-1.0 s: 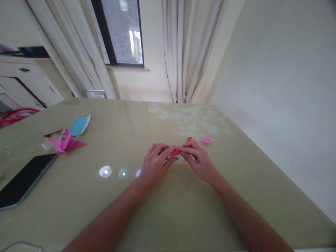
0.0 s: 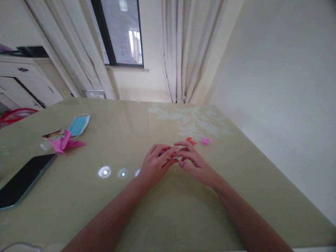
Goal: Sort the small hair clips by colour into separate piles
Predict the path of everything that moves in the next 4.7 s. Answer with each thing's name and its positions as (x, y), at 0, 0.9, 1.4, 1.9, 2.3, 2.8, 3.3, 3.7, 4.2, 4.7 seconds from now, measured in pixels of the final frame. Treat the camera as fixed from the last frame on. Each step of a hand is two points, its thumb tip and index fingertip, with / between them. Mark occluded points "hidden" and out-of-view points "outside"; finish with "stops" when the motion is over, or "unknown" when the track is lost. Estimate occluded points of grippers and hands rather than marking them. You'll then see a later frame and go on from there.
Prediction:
clear tube container of coloured hair clips: (170, 155) (162, 146) (167, 150) (172, 154) (172, 155) (172, 154) (172, 156) (171, 153) (171, 154) (172, 158)
bunch of small red hair clips: (191, 141) (189, 140) (190, 142) (179, 148) (177, 151) (178, 150) (179, 152) (176, 150) (178, 152) hidden
left hand: (176, 159)/(178, 148) (167, 146)/(166, 137) (171, 152)/(171, 142) (176, 157)/(176, 147) (176, 158)/(176, 148) (175, 157)/(176, 147) (178, 160)/(179, 150) (175, 156)/(175, 146) (176, 159)/(178, 149) (179, 165)/(183, 155)
right hand: (178, 162)/(170, 158) (188, 145)/(184, 142) (188, 141)/(187, 141) (178, 150)/(179, 148) (179, 152)/(178, 151) (180, 154)/(177, 151) (179, 154)/(182, 151) (179, 151)/(175, 153) (179, 154)/(178, 154) (177, 157)/(183, 158)

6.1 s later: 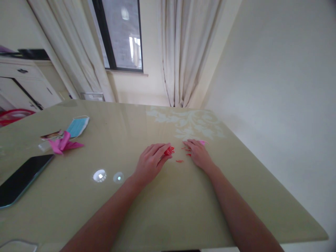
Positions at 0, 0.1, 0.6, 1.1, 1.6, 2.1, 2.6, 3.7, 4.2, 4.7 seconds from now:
clear tube container of coloured hair clips: (167, 152) (167, 152) (167, 152) (168, 152) (167, 152) (167, 152) (169, 155) stops
small red hair clip: (188, 155) (188, 155) (188, 155) (188, 155) (188, 155) (187, 154) (186, 148) (177, 154) (176, 155) hidden
left hand: (170, 156)/(171, 146) (170, 156)/(171, 146) (170, 156)/(172, 146) (170, 156)/(172, 146) (170, 156)/(171, 146) (171, 157)/(171, 146) (173, 160)/(172, 150) (175, 163)/(176, 152) (175, 163)/(174, 153) (173, 161)/(173, 152)
right hand: (194, 149)/(184, 142) (195, 149)/(185, 145) (194, 146)/(186, 143) (194, 149)/(186, 149) (193, 150)/(185, 150) (189, 154)/(186, 156) (186, 147)/(185, 148) (177, 154)/(178, 154) (175, 155)/(175, 155) (177, 159)/(173, 155)

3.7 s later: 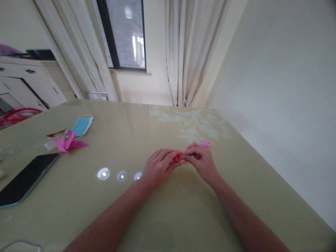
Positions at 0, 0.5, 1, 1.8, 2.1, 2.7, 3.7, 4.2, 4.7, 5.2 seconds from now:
clear tube container of coloured hair clips: (175, 159) (174, 159) (173, 158) (173, 155) (170, 151) (165, 149) (174, 157) (174, 157) (176, 160) (176, 162)
small red hair clip: (184, 163) (184, 163) (184, 163) (184, 163) (184, 163) (183, 162) (181, 155) (180, 155) (181, 157) hidden
left hand: (180, 164)/(180, 153) (179, 164)/(179, 154) (177, 162)/(177, 152) (177, 160)/(178, 150) (173, 155)/(174, 145) (169, 150)/(168, 141) (177, 161)/(179, 152) (176, 160)/(178, 152) (179, 162)/(180, 154) (180, 168)/(187, 160)
right hand: (182, 155)/(182, 155) (180, 157)/(179, 156) (181, 160)/(177, 156) (189, 152)/(183, 150) (189, 154)/(189, 151) (184, 162)/(184, 163) (181, 154)/(182, 155) (181, 157)/(177, 156) (180, 158)/(183, 156) (177, 161)/(182, 158)

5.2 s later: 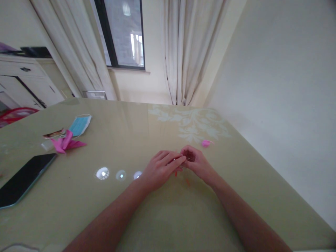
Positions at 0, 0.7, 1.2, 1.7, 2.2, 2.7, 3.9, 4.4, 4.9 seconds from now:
clear tube container of coloured hair clips: (176, 161) (160, 145) (160, 145) (162, 145) (165, 146) (162, 145) (162, 149) (158, 146) (161, 148)
small orange-red hair clip: (187, 182) (182, 176) hidden hidden hidden hidden hidden hidden hidden
small red hair clip: (176, 174) (176, 174) (174, 170) (170, 158) (174, 151) (174, 144) (169, 144) hidden hidden
left hand: (180, 167)/(187, 159) (164, 145)/(164, 138) (165, 145)/(165, 139) (166, 145)/(165, 139) (167, 148)/(168, 141) (164, 146)/(165, 140) (164, 150)/(164, 142) (160, 147)/(159, 138) (163, 150)/(163, 142)
right hand: (177, 161)/(182, 157) (183, 178)/(181, 179) (174, 168)/(173, 170) (171, 157)/(169, 159) (176, 152)/(172, 151) (175, 143)/(173, 145) (173, 153)/(169, 143) (179, 149)/(174, 146) (174, 146)/(172, 148)

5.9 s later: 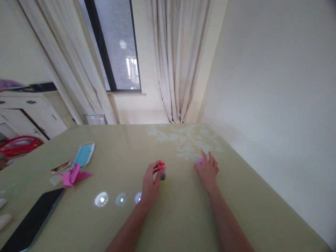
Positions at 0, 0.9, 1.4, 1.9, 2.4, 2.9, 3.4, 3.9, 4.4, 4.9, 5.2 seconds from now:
clear tube container of coloured hair clips: (162, 171) (167, 173) (167, 173) (167, 172) (167, 173) (169, 173) (183, 160) (202, 154) stops
pink container lid: (201, 161) (175, 169) (175, 170) (174, 170) (174, 170) (174, 170) (189, 158) (207, 149) (204, 148) stops
left hand: (161, 168)/(161, 162) (164, 175)/(168, 167) (164, 175)/(168, 167) (164, 175)/(168, 167) (165, 176)/(167, 167) (167, 176)/(168, 168) (169, 175)/(167, 164) (169, 174)/(170, 167) (171, 176)/(171, 168) (171, 176)/(171, 173) (173, 183)/(172, 190)
right hand: (196, 160)/(201, 152) (173, 170)/(174, 170) (177, 166)/(178, 177) (174, 173)/(174, 163) (174, 173)/(174, 162) (174, 167)/(174, 170) (183, 160)/(187, 157) (203, 153)/(207, 148) (201, 154)/(205, 145) (204, 154)/(209, 147) (178, 167)/(184, 176)

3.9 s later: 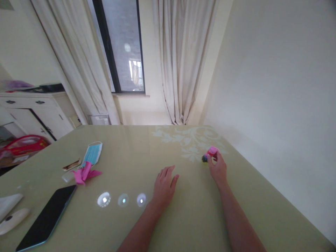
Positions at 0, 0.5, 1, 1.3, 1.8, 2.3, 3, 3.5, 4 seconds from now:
clear tube container of coloured hair clips: (207, 156) (206, 156) (206, 156) (206, 156) (206, 156) (206, 156) (206, 156) (203, 154) (172, 172)
pink container lid: (212, 151) (209, 150) (209, 149) (209, 149) (209, 149) (209, 149) (209, 149) (205, 147) (183, 168)
left hand: (175, 175)/(175, 167) (177, 177)/(176, 169) (177, 176)/(177, 173) (179, 183)/(178, 190) (181, 197)/(175, 199) unknown
right hand: (208, 155)/(211, 150) (206, 155)/(210, 147) (209, 155)/(214, 149) (185, 168)/(190, 177) (172, 176)/(182, 183) (174, 183)/(166, 190) (187, 162)/(186, 165) (196, 152)/(199, 152) (176, 166)/(180, 170)

